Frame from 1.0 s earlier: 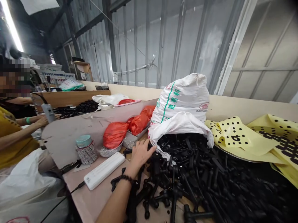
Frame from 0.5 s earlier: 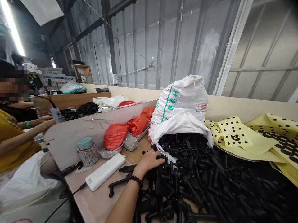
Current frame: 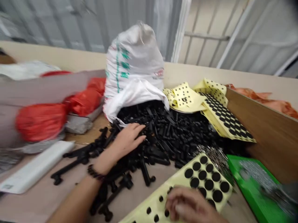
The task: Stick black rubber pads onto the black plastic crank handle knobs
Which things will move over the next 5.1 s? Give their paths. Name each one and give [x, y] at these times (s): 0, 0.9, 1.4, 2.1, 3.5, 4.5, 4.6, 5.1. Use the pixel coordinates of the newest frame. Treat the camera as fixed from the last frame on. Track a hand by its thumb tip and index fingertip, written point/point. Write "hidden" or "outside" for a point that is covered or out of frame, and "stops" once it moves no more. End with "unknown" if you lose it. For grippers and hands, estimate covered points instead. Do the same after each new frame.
black plastic crank handle: [145, 172] [145, 172] [145, 172] [143, 171] [176, 195] [180, 201] stops
black rubber ring pad: hidden [187, 210] [186, 210] [188, 216] [191, 197] [185, 198] stops
long yellow sheet of black pads: [175, 195] [158, 218] [156, 218] [170, 222] stops
left hand: [146, 137]/[148, 130] outside/[190, 212] outside/[187, 213] [144, 178]/[141, 169] [173, 206]/[179, 185] [180, 195]/[188, 193] [179, 195]/[188, 193] [179, 195]/[186, 199]
right hand: [175, 208]/[167, 202] [198, 207]/[192, 211] [195, 207]/[194, 215] [196, 213]/[199, 222] [198, 197]/[201, 202] [192, 198]/[195, 202] stops

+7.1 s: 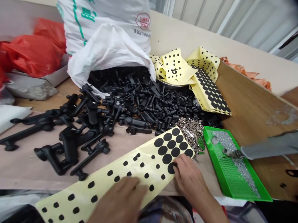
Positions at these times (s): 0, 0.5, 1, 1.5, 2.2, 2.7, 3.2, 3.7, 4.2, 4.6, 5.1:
black plastic crank handle: [90, 159] [90, 159] [90, 159] [104, 148] [137, 165] [144, 167] [145, 169] [144, 170] [144, 169] [142, 165] [135, 175]
black rubber ring pad: [172, 168] [173, 166] [169, 170] [164, 173] [161, 165] [153, 166] [152, 167] [151, 167] [150, 166] [148, 164] [142, 172]
long yellow sheet of black pads: [126, 175] [125, 176] [123, 178] [133, 188] stops
left hand: [136, 197]/[149, 188] [165, 179]/[171, 171] [163, 184]/[169, 179] [103, 150]/[109, 141] [133, 173]/[144, 160] [140, 168]/[152, 162] [146, 161]/[153, 166] [147, 160]/[153, 167] [148, 165]/[152, 162] [147, 163]/[149, 160] [139, 174]/[143, 167]
right hand: [177, 166]/[173, 165] [180, 166]/[176, 167] [178, 175]/[178, 182] [174, 170]/[177, 177] [167, 165]/[169, 170] [160, 166]/[163, 170] [159, 167]/[162, 170] [157, 167]/[161, 170] [156, 167]/[159, 170] [158, 164]/[155, 168] [146, 168]/[141, 165]

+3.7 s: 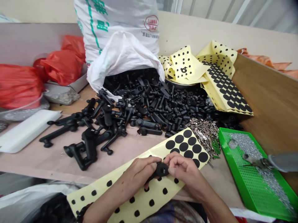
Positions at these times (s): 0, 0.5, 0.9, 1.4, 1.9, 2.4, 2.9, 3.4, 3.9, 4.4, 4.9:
black plastic crank handle: [156, 172] [156, 170] [154, 166] [147, 175] hidden hidden hidden hidden hidden hidden hidden
black plastic crank handle: [149, 131] [149, 131] [149, 131] [149, 131] [149, 131] [149, 131] [149, 131] [149, 131] [149, 131] [149, 131] [147, 150]
black rubber ring pad: [162, 170] [161, 169] [159, 166] [153, 174] hidden hidden hidden hidden hidden hidden hidden
black rubber ring pad: hidden hidden hidden [174, 153] [174, 153] [174, 153] [173, 155] [172, 155] [175, 165] [178, 163] [181, 162]
long yellow sheet of black pads: [145, 188] [145, 188] [145, 188] [145, 188] [145, 177] [140, 175] [139, 175] [137, 176] [147, 184] stops
left hand: [158, 162]/[164, 169] [159, 167]/[163, 164] [158, 165]/[160, 161] [151, 176]/[154, 168] [128, 189]/[143, 175] [163, 161]/[172, 156] [164, 163]/[172, 158] [164, 165]/[171, 160] [155, 136]/[157, 127] [148, 134]/[151, 133] [142, 147]/[145, 141]
right hand: [168, 170]/[172, 174] [167, 169]/[171, 173] [169, 166]/[167, 171] [157, 170]/[152, 167] [181, 152]/[177, 152] [181, 154]/[176, 155] [179, 155]/[176, 156] [178, 158]/[177, 162] [182, 166]/[184, 170] [182, 162]/[186, 164] [186, 158]/[189, 162]

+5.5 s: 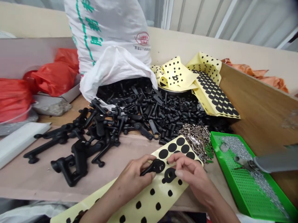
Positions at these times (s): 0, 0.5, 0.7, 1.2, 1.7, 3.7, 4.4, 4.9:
black plastic crank handle: [152, 168] [153, 171] [153, 173] [153, 174] [152, 174] hidden hidden hidden
black rubber ring pad: [169, 175] [162, 171] [162, 172] [161, 172] [161, 172] hidden hidden hidden
long yellow sheet of black pads: [142, 195] [142, 195] [142, 195] [142, 195] [142, 195] [135, 204] [129, 194] [130, 189]
left hand: [153, 173]/[158, 164] [153, 178]/[163, 165] [152, 180]/[163, 165] [154, 180]/[164, 166] [151, 182]/[163, 165] outside/[140, 211] [170, 184]/[172, 174] [167, 190]/[170, 182]
right hand: [176, 173]/[179, 174] [169, 171]/[173, 173] [168, 172]/[171, 173] [168, 171]/[171, 173] [166, 172]/[170, 174] [179, 174]/[177, 173] [180, 171]/[174, 169] [177, 178]/[177, 186]

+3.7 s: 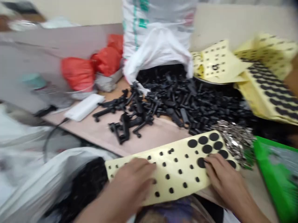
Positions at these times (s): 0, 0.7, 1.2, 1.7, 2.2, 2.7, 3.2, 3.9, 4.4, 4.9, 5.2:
black plastic crank handle: [176, 118] [176, 118] [176, 118] [179, 122] [180, 128] [182, 126] [174, 146] [187, 157] [186, 159] stops
black rubber ring pad: [202, 163] [201, 159] [199, 161] [201, 166] [204, 166] [208, 165] [218, 158] [199, 156] [198, 157] [196, 157] [195, 157]
long yellow sheet of black pads: [167, 172] [161, 163] [163, 160] [170, 161] stops
left hand: [164, 184]/[171, 178] [197, 170]/[199, 162] [192, 173]/[196, 168] [177, 119]/[182, 118] [164, 138]/[170, 139] [180, 129]/[183, 119] [180, 135]/[178, 131] [195, 160]/[195, 153] [189, 154]/[193, 152] [190, 153]/[195, 152] [190, 152]/[197, 153]
right hand: [208, 164]/[205, 162] [209, 162]/[203, 158] [206, 166]/[205, 173] [206, 165]/[210, 172] [211, 165]/[214, 172] [215, 165]/[218, 171] [227, 159]/[227, 164] [207, 157]/[209, 162] [207, 158]/[211, 165] [204, 159]/[207, 164] [202, 158]/[206, 163]

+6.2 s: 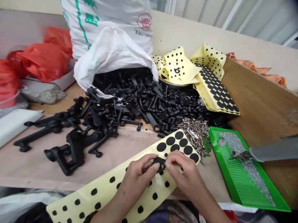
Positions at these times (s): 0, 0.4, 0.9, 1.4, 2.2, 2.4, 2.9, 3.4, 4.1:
black plastic crank handle: [152, 167] [147, 167] [127, 192] hidden hidden hidden hidden hidden hidden
black rubber ring pad: [159, 164] [156, 165] [137, 189] hidden hidden hidden hidden hidden hidden
black rubber ring pad: [161, 147] [161, 147] [161, 147] [161, 147] [160, 148] [161, 147] [160, 148] [163, 147] [160, 156]
long yellow sheet of black pads: [133, 182] [133, 182] [133, 182] [135, 179] [131, 177] [130, 177] [131, 178] [133, 177] [135, 176]
right hand: [168, 163]/[167, 171] [169, 159]/[162, 164] [142, 187]/[133, 180] [165, 151]/[162, 151] [167, 149]/[163, 151] [168, 148]/[164, 147] [167, 150]/[163, 153] [168, 147]/[165, 148] [167, 157]/[167, 162]

